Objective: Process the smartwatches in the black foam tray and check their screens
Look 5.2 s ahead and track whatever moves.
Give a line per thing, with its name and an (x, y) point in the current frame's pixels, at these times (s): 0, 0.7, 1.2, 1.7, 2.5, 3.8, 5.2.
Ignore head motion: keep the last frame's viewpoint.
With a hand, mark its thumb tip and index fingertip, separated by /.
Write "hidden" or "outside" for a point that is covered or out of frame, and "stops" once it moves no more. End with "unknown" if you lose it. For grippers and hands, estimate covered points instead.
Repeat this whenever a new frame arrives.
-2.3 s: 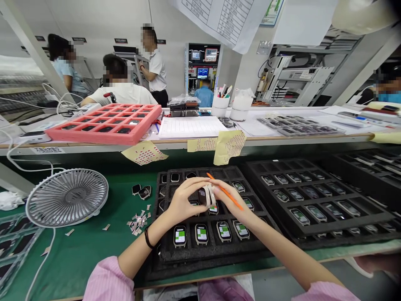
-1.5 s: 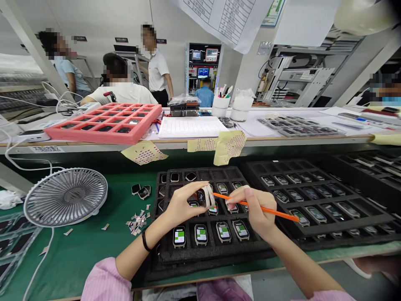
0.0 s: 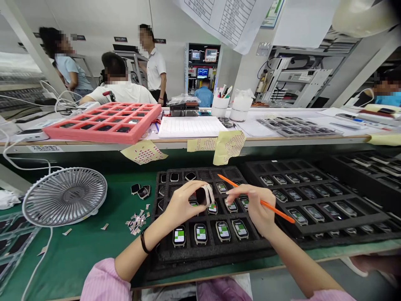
orange plastic stick: (256, 198) (227, 194) (237, 191) (227, 168) (227, 179) (234, 174) (234, 176)
silver smartwatch: (203, 196) (200, 195) (198, 185) (208, 171) (206, 174) hidden hidden
silver smartwatch: (210, 194) (207, 195) (219, 191) (221, 172) (218, 173) hidden hidden
silver smartwatch: hidden hidden hidden (207, 189) (209, 188) (209, 180) (210, 181)
silver smartwatch: (222, 187) (222, 187) (222, 187) (222, 187) (222, 187) (225, 178) (225, 179)
left hand: (203, 202)/(210, 186) (213, 204)/(208, 186) (203, 193)/(198, 178) (212, 179)/(210, 169) (214, 189)/(209, 183) (212, 177)/(210, 174) (212, 178)/(212, 175)
right hand: (239, 188)/(228, 200) (212, 194)/(225, 198) (221, 190)/(234, 194) (217, 170)/(227, 170) (220, 177)/(221, 181) (225, 175)/(222, 173) (226, 177)/(221, 174)

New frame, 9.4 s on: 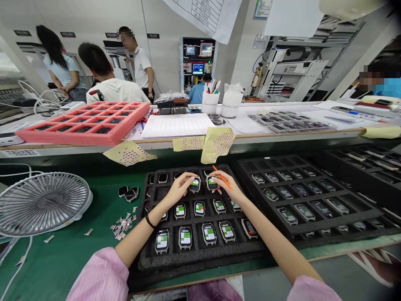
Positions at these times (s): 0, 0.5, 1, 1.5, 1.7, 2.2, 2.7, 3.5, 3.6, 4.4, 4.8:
orange plastic stick: (222, 177) (223, 177) (220, 178) (221, 176) (221, 177) (222, 177) (221, 177) (222, 177) (222, 177) (220, 177) (208, 182)
silver smartwatch: (212, 183) (211, 183) (209, 179) (213, 183) (212, 182) (214, 180) (211, 179) (214, 180) (214, 180) (209, 180) (201, 184)
left hand: (195, 178)/(197, 178) (195, 178)/(198, 179) (199, 185)/(198, 175) (197, 181)/(194, 182) (198, 184)/(196, 180) (197, 181)/(196, 178) (195, 179)/(196, 174) (194, 175)/(196, 181) (193, 175)/(196, 180) (199, 189)/(198, 172) (196, 190)/(199, 178)
right hand: (212, 178)/(210, 177) (213, 178)/(209, 177) (209, 184)/(209, 174) (211, 179)/(210, 178) (210, 183)/(209, 177) (210, 182)/(211, 177) (210, 182)/(210, 174) (210, 181)/(211, 176) (210, 181)/(211, 176) (209, 178)/(208, 175) (197, 184)/(195, 175)

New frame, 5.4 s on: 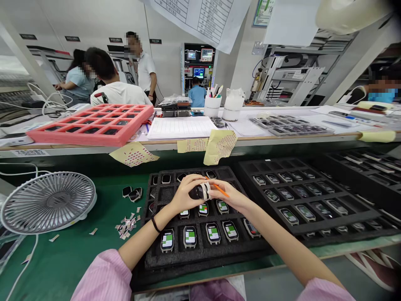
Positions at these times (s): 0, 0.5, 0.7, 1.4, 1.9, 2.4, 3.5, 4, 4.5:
orange plastic stick: (217, 187) (219, 192) (221, 186) (241, 194) (240, 196) (235, 197) (222, 189) (225, 187) (230, 186)
silver smartwatch: (208, 191) (208, 195) (209, 193) (208, 191) (207, 192) (207, 193) (205, 189) (203, 188) (216, 184)
left hand: (206, 196)/(209, 182) (207, 200)/(212, 185) (207, 200)/(210, 184) (207, 200)/(208, 183) (207, 199)/(207, 183) (205, 199)/(208, 184) (210, 199)/(207, 180) (208, 195)/(205, 180) (206, 192)/(202, 178)
right hand: (208, 193)/(201, 185) (205, 198)/(201, 186) (212, 187)/(206, 179) (236, 182)/(221, 197) (231, 185)/(217, 197) (227, 185)/(213, 199) (207, 191)/(222, 192) (213, 186)/(225, 191) (217, 184)/(229, 189)

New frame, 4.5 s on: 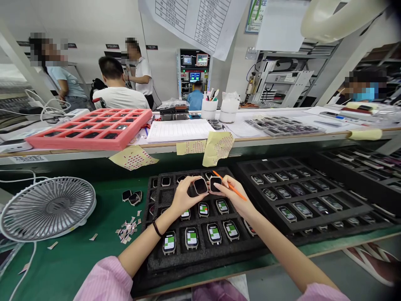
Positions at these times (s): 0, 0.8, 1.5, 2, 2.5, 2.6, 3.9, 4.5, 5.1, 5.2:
orange plastic stick: (230, 186) (232, 172) (230, 191) (226, 195) (234, 174) (233, 173) (234, 183) (220, 175) (223, 177) (223, 178)
silver smartwatch: (199, 186) (165, 194) hidden hidden hidden hidden (166, 196) stops
silver smartwatch: (216, 185) (221, 175) (211, 195) (207, 199) (225, 176) (224, 175) (224, 175) hidden hidden hidden
silver smartwatch: hidden (167, 216) (167, 216) (167, 216) (167, 216) (167, 216) (170, 215) (176, 194) (201, 186) (202, 187)
silver smartwatch: (230, 188) (230, 188) (230, 188) (230, 188) (230, 188) (230, 188) (228, 188) (212, 179) stops
left hand: (206, 193)/(202, 179) (169, 199)/(169, 187) (187, 202)/(191, 195) (194, 211)/(203, 196) (178, 205)/(181, 195) (174, 207)/(177, 199) (173, 218)/(171, 208) (182, 202)/(179, 188) (203, 187)/(202, 180) (204, 189)/(203, 182)
right hand: (217, 184)/(228, 189) (220, 171)/(231, 174) (212, 192)/(229, 196) (208, 195)/(223, 200) (223, 173)/(232, 178) (224, 170)/(232, 175) (228, 182)/(227, 184) (213, 179)/(211, 174) (213, 183)/(213, 173) (214, 182)/(212, 175)

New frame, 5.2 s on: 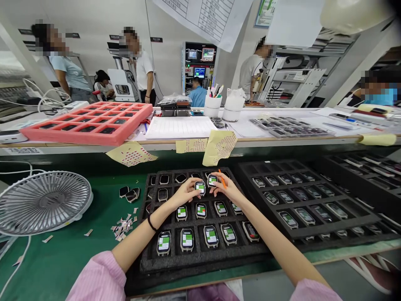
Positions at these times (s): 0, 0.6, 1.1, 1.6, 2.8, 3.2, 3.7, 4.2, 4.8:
left hand: (203, 190)/(201, 182) (201, 184)/(201, 182) (203, 188)/(201, 183) (201, 184)/(201, 182) (202, 189)/(200, 181) (200, 185)/(200, 180) (197, 181)/(200, 182) (199, 186)/(199, 179) (200, 184)/(200, 183)

